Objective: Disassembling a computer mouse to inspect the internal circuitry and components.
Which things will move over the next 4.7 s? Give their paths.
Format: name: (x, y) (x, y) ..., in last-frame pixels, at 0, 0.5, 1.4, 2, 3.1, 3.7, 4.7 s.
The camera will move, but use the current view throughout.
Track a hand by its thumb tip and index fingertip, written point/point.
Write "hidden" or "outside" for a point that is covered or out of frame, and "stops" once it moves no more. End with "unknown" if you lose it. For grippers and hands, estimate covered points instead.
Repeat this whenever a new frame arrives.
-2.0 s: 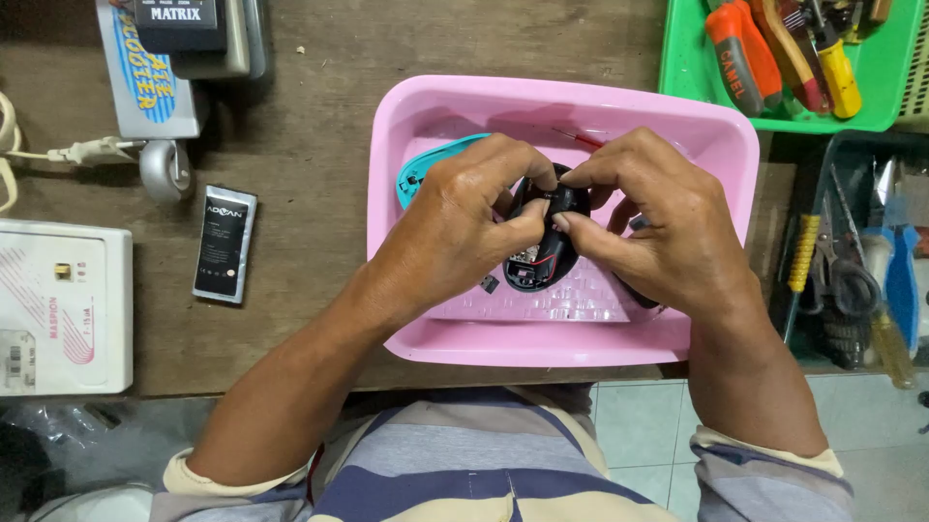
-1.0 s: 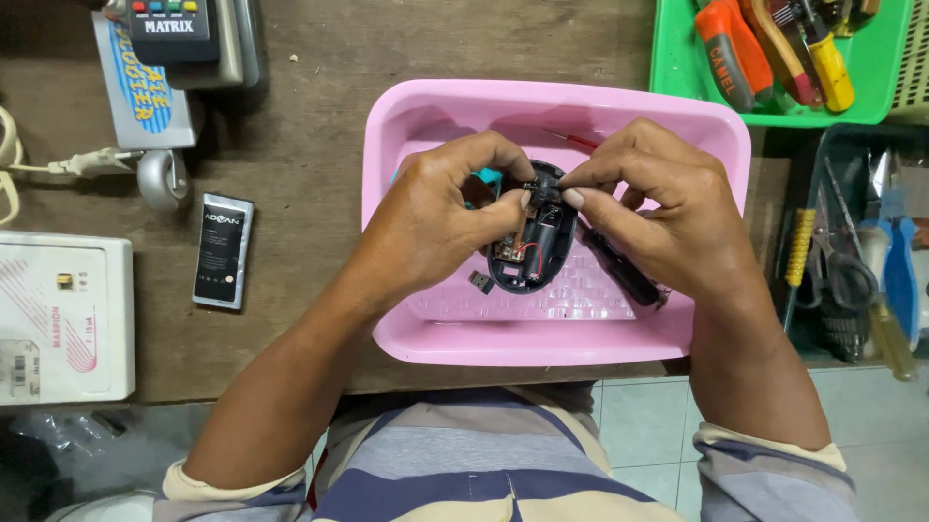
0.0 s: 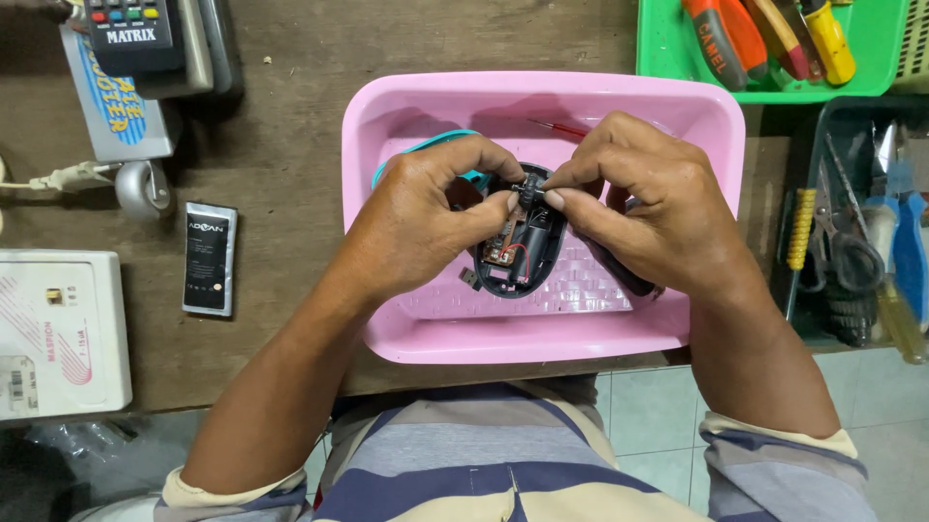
black open computer mouse base: (520, 232) (518, 233) (522, 214) (525, 219) (524, 220) (525, 197) (466, 111)
left hand: (509, 201)/(517, 194) (507, 200)/(512, 190) (522, 195)/(509, 164) (531, 211)/(519, 159) (535, 207)/(529, 169) (503, 209)/(526, 153) (461, 137)/(442, 64)
right hand: (549, 192)/(553, 192) (565, 167)/(564, 164) (568, 180)/(539, 152) (569, 187)/(548, 165) (565, 191)/(548, 171) (575, 160)/(566, 136) (466, 294)/(474, 279)

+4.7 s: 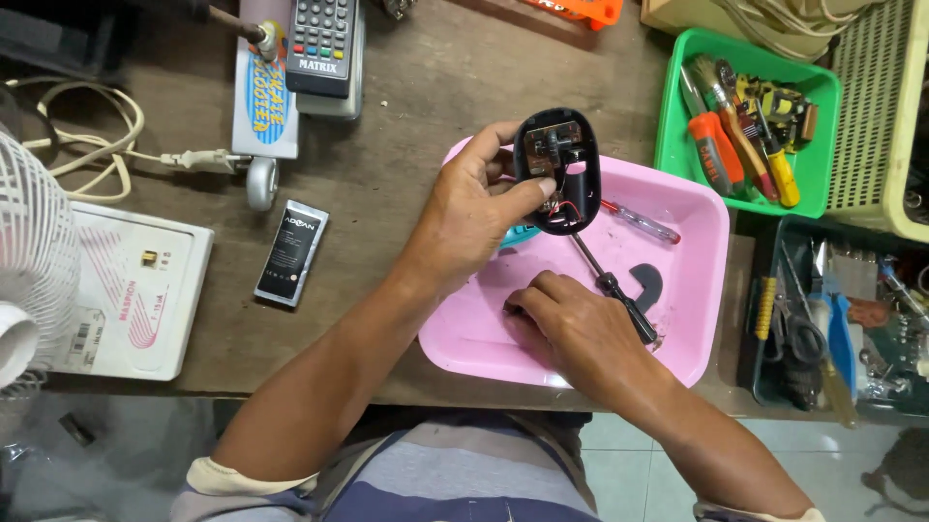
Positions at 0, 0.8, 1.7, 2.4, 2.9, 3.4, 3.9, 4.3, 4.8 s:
black open computer mouse base: (557, 170) (577, 197) (582, 207) (582, 212) (586, 213) (583, 213) (584, 217) stops
left hand: (551, 187)/(545, 135) (567, 205)/(569, 171) (576, 216)/(582, 182) (576, 219)/(586, 182) (581, 221)/(588, 184) (578, 222)/(586, 185) (583, 226)/(588, 181) (584, 225)/(588, 177) (590, 231)/(594, 184)
right hand: (510, 319)/(516, 307) (599, 256)/(592, 248) (601, 263)/(593, 252) (597, 265)/(594, 255) (599, 263)/(600, 252) (599, 257)/(589, 253) (599, 267)/(592, 261) (598, 263)/(592, 254) (606, 269)/(601, 256)

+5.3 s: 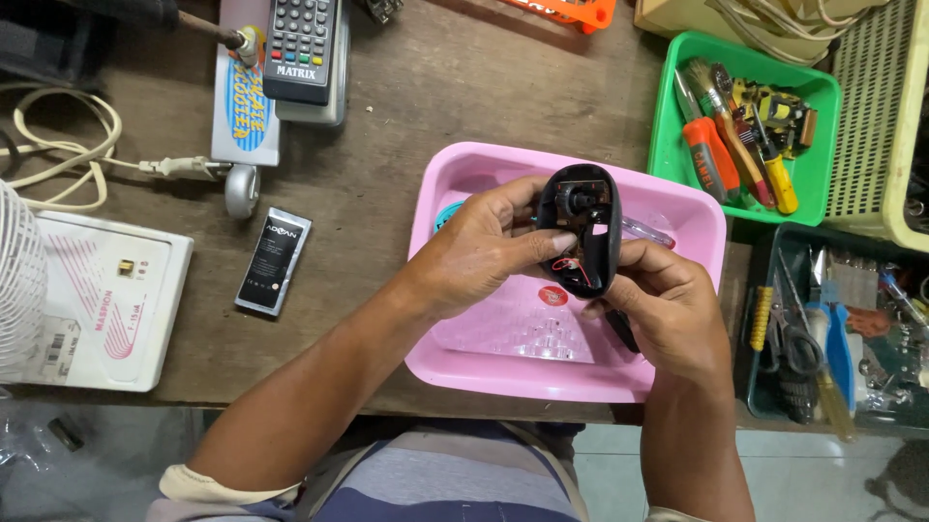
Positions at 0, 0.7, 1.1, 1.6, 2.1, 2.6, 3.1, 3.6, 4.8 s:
black open computer mouse base: (579, 231) (580, 228) (576, 225) (585, 231) (553, 239) (558, 237) (587, 240) (582, 225) (575, 204)
left hand: (575, 241)/(586, 187) (574, 239)/(583, 189) (570, 234)/(580, 198) (577, 244)/(588, 214) (570, 257)/(585, 220) (569, 253)/(589, 213) (576, 251)/(596, 224) (573, 241)/(582, 204) (562, 218)/(548, 173)
right hand: (601, 275)/(596, 265) (604, 278)/(603, 269) (596, 287)/(601, 272) (590, 289)/(597, 274) (600, 298)/(599, 286) (593, 308)/(596, 287) (594, 302)/(597, 291) (597, 285)/(605, 270) (580, 269)/(623, 211)

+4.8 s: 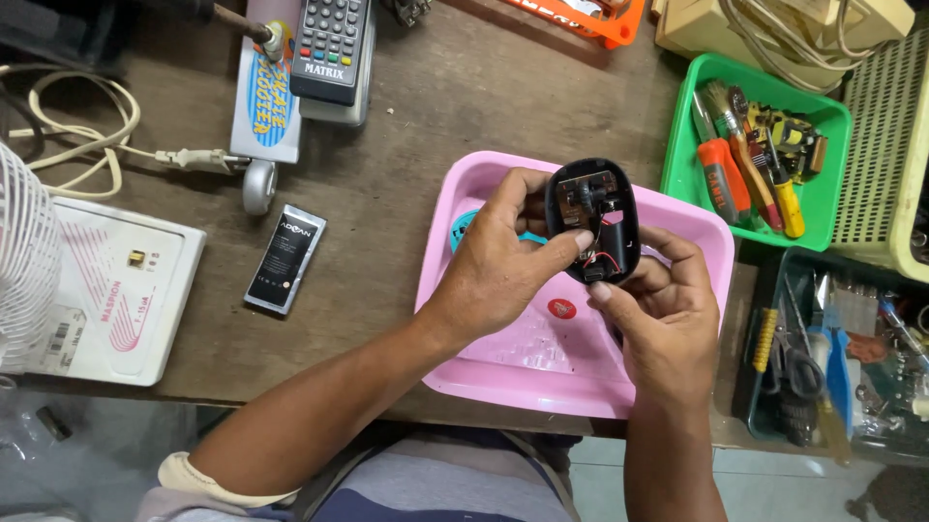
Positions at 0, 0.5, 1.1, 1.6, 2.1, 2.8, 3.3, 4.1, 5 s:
black open computer mouse base: (594, 222) (587, 224) (581, 224) (592, 235) (606, 233) (614, 232) (619, 249) (581, 268) (584, 281)
left hand: (583, 236)/(569, 190) (580, 237)/(571, 189) (566, 237)/(564, 189) (573, 249)/(578, 198) (598, 240)/(604, 195) (600, 249)/(611, 219) (613, 271)/(619, 239) (579, 250)/(578, 245) (578, 266)/(578, 262)
right hand: (594, 286)/(640, 231) (586, 292)/(624, 234) (588, 291)/(608, 233) (584, 296)/(608, 237) (599, 289)/(624, 239) (617, 284)/(628, 238) (660, 264)/(678, 212) (637, 246)/(622, 223) (626, 263)/(611, 242)

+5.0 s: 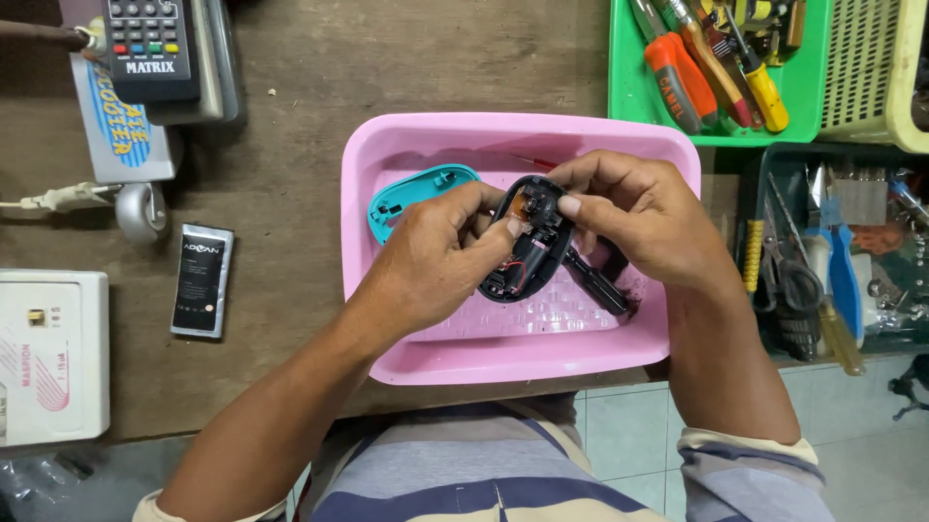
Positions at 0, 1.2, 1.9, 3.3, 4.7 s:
right hand: (571, 208)/(552, 187) (551, 219)/(542, 188) (566, 187)/(536, 182) (551, 207)/(536, 184) (547, 221)/(532, 184)

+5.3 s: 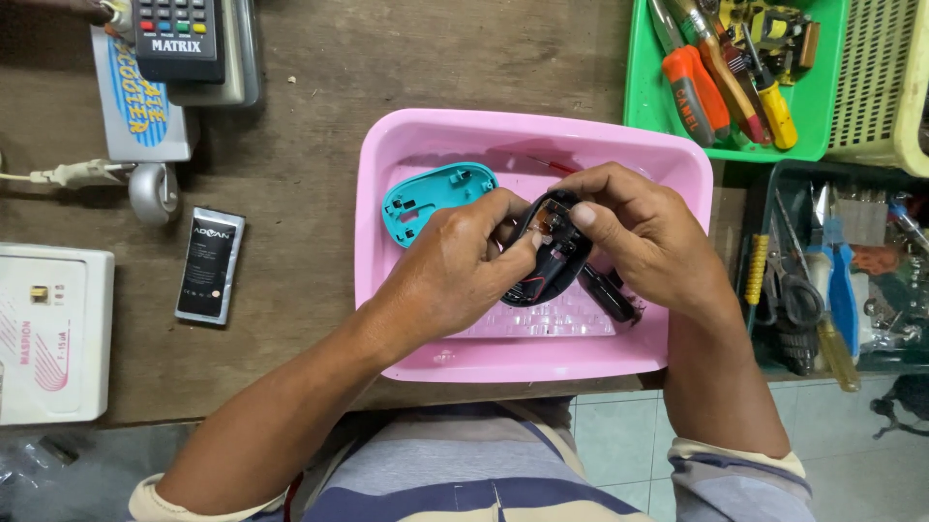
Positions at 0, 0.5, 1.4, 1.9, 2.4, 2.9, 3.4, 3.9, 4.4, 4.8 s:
black open computer mouse base: (547, 248) (546, 247) (549, 241) (547, 245) (542, 259) (536, 230) (526, 196) (524, 193) (500, 165) (496, 159)
left hand: (539, 235)/(531, 233) (538, 233)/(530, 232) (538, 231)/(531, 227) (528, 235)/(533, 223) (530, 240)/(534, 233) (515, 216)/(519, 208) (490, 200)/(511, 180) (498, 194)/(513, 172) (481, 169)/(490, 145) (472, 165)/(481, 134)
right hand: (571, 212)/(552, 185) (564, 224)/(550, 187) (576, 214)/(554, 180) (572, 234)/(552, 184) (566, 239)/(547, 193) (599, 200)/(564, 169) (593, 199)/(574, 177) (607, 188)/(588, 175) (620, 161)/(603, 159) (618, 161)/(602, 170)

